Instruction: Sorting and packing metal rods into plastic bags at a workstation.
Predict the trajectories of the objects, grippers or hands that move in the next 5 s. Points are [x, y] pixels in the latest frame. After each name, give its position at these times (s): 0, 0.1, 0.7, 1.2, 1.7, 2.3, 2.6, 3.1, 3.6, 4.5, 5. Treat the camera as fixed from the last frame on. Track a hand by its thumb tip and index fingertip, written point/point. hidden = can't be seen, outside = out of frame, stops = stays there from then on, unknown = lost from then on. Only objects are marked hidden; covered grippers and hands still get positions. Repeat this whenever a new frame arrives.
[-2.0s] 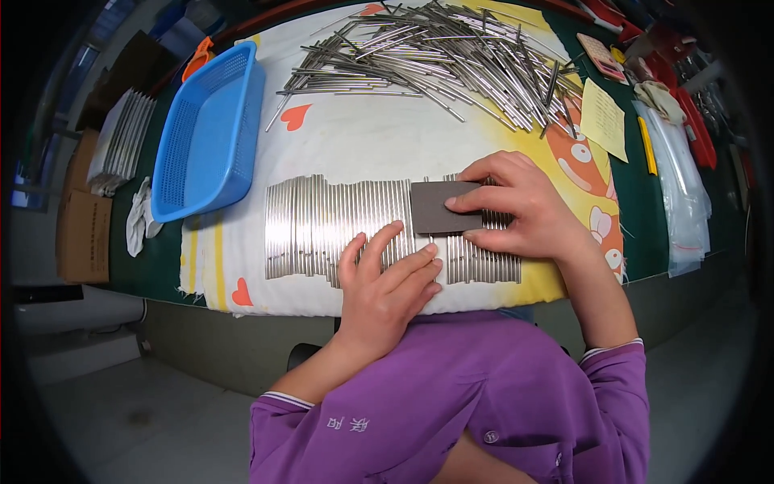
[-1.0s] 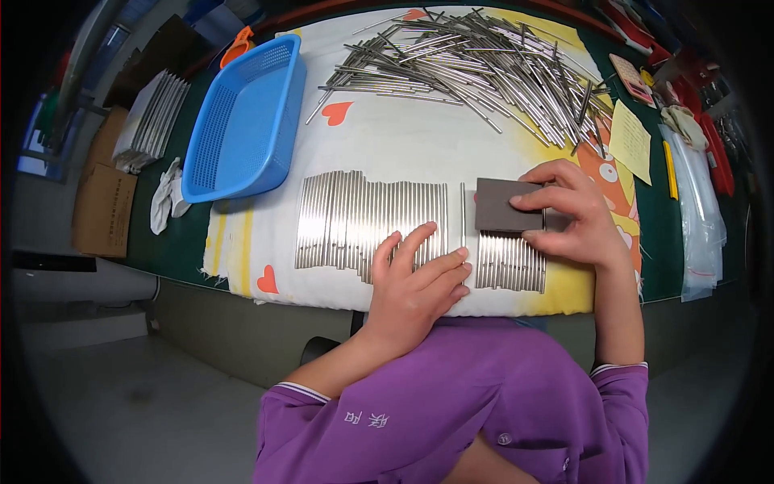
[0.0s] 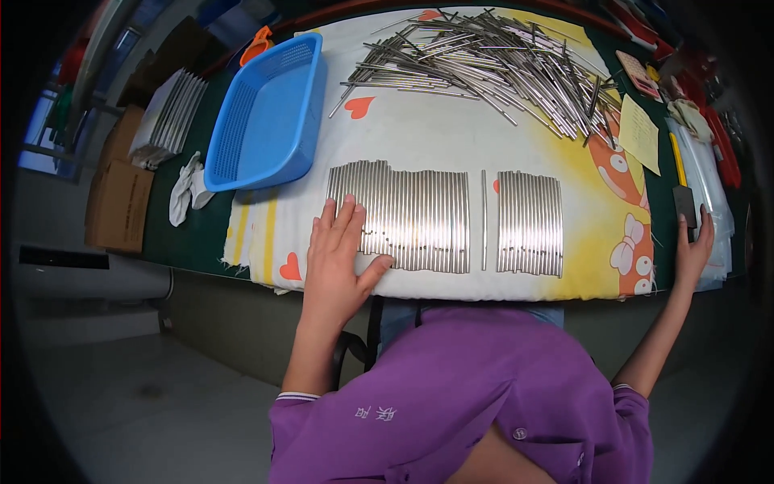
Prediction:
single metal rod: hidden hidden hidden [419, 224] [421, 218] [593, 42] [654, 107] [660, 104] [640, 87] [573, 32] hidden
left hand: [385, 254]/[361, 209] [399, 262]/[380, 213] [421, 277]/[426, 253] [421, 278]/[425, 256] [417, 275]/[416, 245] [409, 275]/[398, 238] [406, 269]/[396, 235] [403, 270]/[394, 239] [406, 270]/[398, 242] [409, 269]/[403, 245] [417, 268]/[408, 243]
right hand: [686, 216]/[700, 205] [677, 212]/[691, 192] [461, 235]/[437, 213] [438, 181]/[434, 171] [423, 174]/[427, 167] [635, 62]/[630, 59] [669, 115]/[669, 119] [666, 124]/[672, 123] [633, 99]/[635, 93] [578, 41]/[585, 41] [519, 124]/[497, 98]

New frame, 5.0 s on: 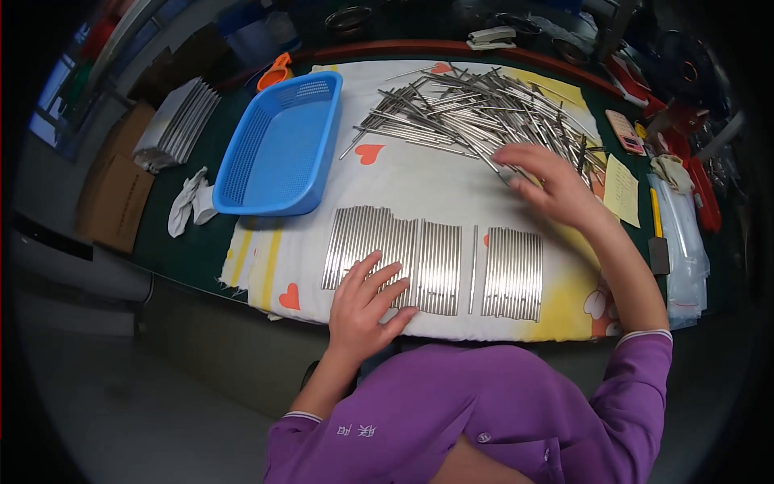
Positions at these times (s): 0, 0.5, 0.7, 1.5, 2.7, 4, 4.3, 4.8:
batch of aligned metal rods: [433, 264] [425, 258] [414, 258] [411, 260] [450, 269] [431, 269] [418, 265] [403, 255]
left hand: [409, 307]/[403, 284] [295, 267]/[292, 255] [299, 266]/[299, 254] [300, 266]/[302, 255] [292, 263]/[294, 251] unknown
right hand: [515, 184]/[498, 159] [425, 342]/[392, 283] [386, 334]/[355, 278] [387, 336]/[358, 283] [537, 339]/[530, 275] [500, 353]/[475, 287] [452, 347]/[431, 276] [373, 321]/[359, 258]

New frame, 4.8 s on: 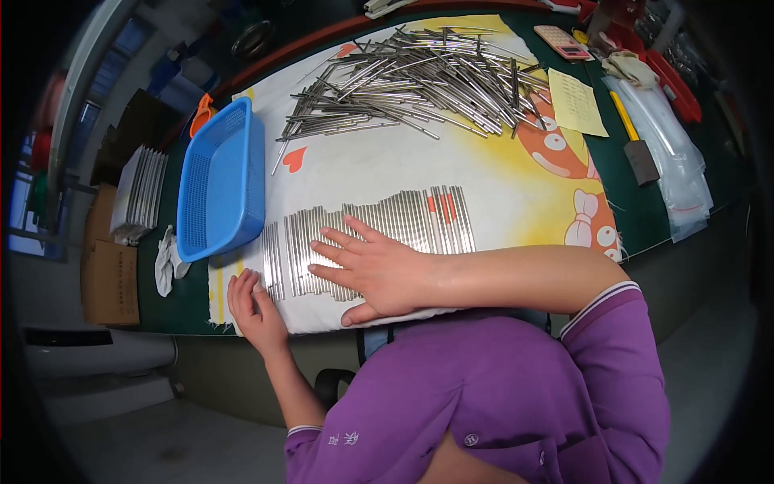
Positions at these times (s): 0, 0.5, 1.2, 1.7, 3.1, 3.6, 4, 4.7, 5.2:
dark gray sanding block: [641, 162] [641, 162] [641, 162] [641, 162] [640, 156] [478, 202] [568, 182] [562, 161] [474, 163]
batch of aligned metal rods: [365, 244] [379, 245] [385, 238] [387, 238] [393, 242] [384, 244] [388, 244] [386, 245] [394, 247]
left hand: [257, 287]/[255, 275] [327, 275]/[318, 252] [441, 298]/[452, 256] [460, 291]/[465, 248] [432, 289]/[425, 253] [456, 287]/[455, 251] [419, 296]/[416, 258] [465, 283]/[470, 251] [467, 281]/[469, 254]
right hand: [345, 319]/[314, 264] [421, 309]/[386, 251] [465, 304]/[449, 237] [478, 290]/[467, 233] [645, 172]/[655, 150] [507, 203]/[483, 175] [593, 187]/[559, 161] [573, 189]/[581, 134] [501, 182]/[479, 159]

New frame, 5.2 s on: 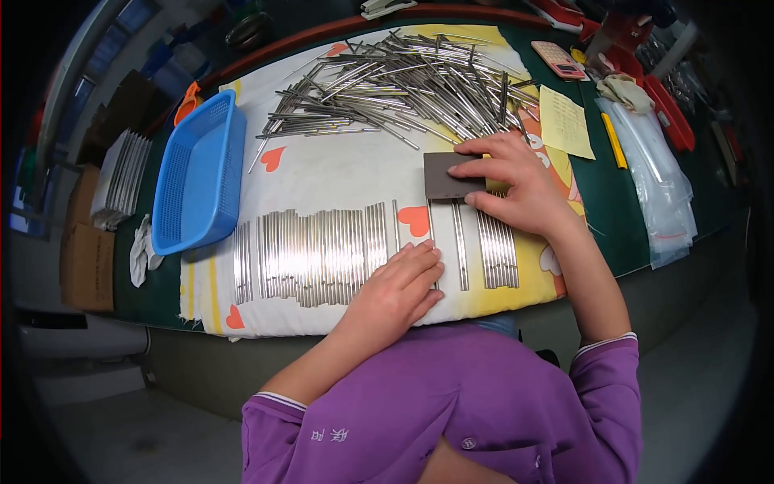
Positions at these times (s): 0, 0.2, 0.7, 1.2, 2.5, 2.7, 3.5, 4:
dark gray sanding block: [455, 175] [450, 177] [459, 174] [454, 177] [435, 183] [457, 180] [612, 173] [612, 173]
left hand: [438, 294]/[441, 268] [439, 296]/[443, 269] [438, 300]/[443, 270] [439, 301]/[442, 271] [438, 297]/[440, 270] [434, 298]/[438, 270] [500, 327]/[529, 272] [428, 322]/[452, 272]
right hand: [481, 198]/[461, 173] [472, 198]/[456, 176] [485, 195]/[465, 172] [479, 196]/[461, 177] [457, 202]/[440, 183] [478, 197]/[461, 175] [613, 180]/[629, 167] [624, 183]/[632, 168]

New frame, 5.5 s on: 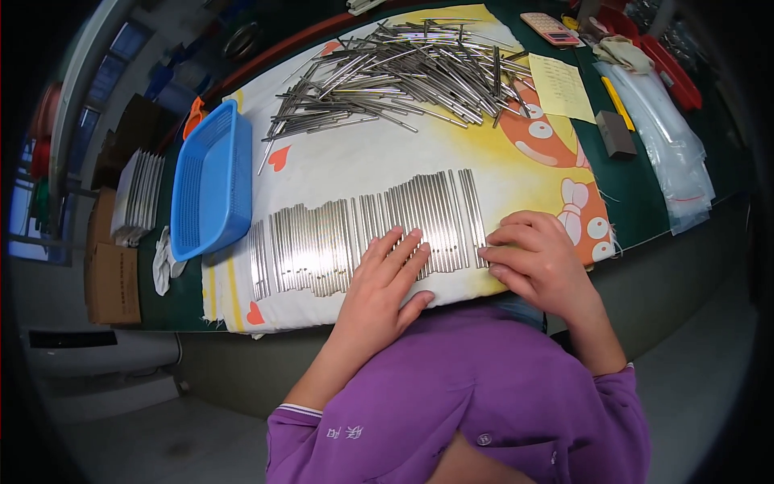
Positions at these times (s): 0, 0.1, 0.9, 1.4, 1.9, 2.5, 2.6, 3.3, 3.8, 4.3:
batch of aligned metal rods: [369, 238] [371, 237] [373, 240] [382, 237] [398, 232] stops
left hand: [423, 295]/[428, 247] [431, 297]/[436, 246] [373, 265]/[362, 270] [344, 278]/[339, 254] [342, 278]/[340, 255] [343, 280]/[340, 256] [343, 278]/[339, 255] [501, 283]/[513, 247] [498, 279]/[505, 253] [493, 276]/[499, 255]
right hand: [497, 271]/[491, 254] [505, 266]/[501, 252] [547, 238]/[556, 239] [502, 264]/[494, 246] [534, 259]/[526, 238] [528, 258]/[519, 239] [530, 258]/[523, 239] [531, 257]/[528, 239] [529, 261]/[523, 242] [527, 266]/[517, 243]

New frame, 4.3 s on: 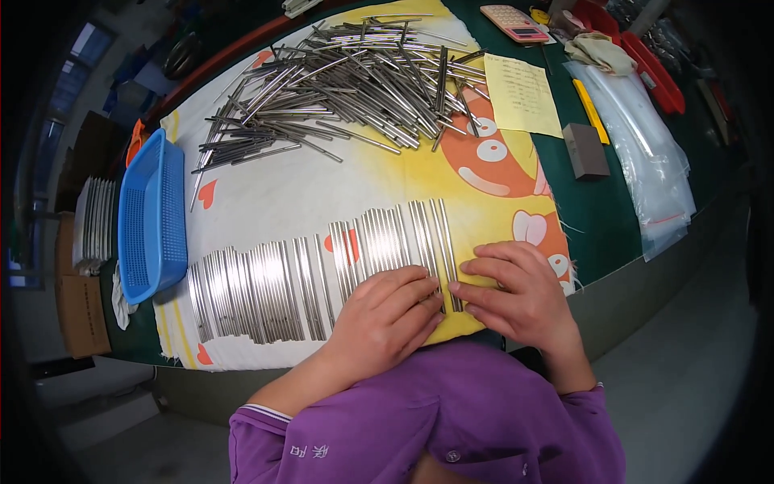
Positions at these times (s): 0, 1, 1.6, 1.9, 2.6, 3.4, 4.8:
batch of aligned metal rods: [324, 280] [276, 282] [276, 274] [280, 282] [309, 268] [306, 249] [278, 254]
left hand: [433, 318]/[438, 299] [294, 339]/[282, 323] [253, 323]/[221, 296] [289, 329]/[254, 292] [226, 305]/[198, 287] [226, 304]/[215, 285] [256, 285]/[243, 267]
right hand: [472, 306]/[459, 285] [383, 366]/[320, 311] [333, 357]/[275, 310] [376, 354]/[316, 304] [401, 337]/[358, 266] [311, 318]/[265, 282] [290, 271]/[252, 270]

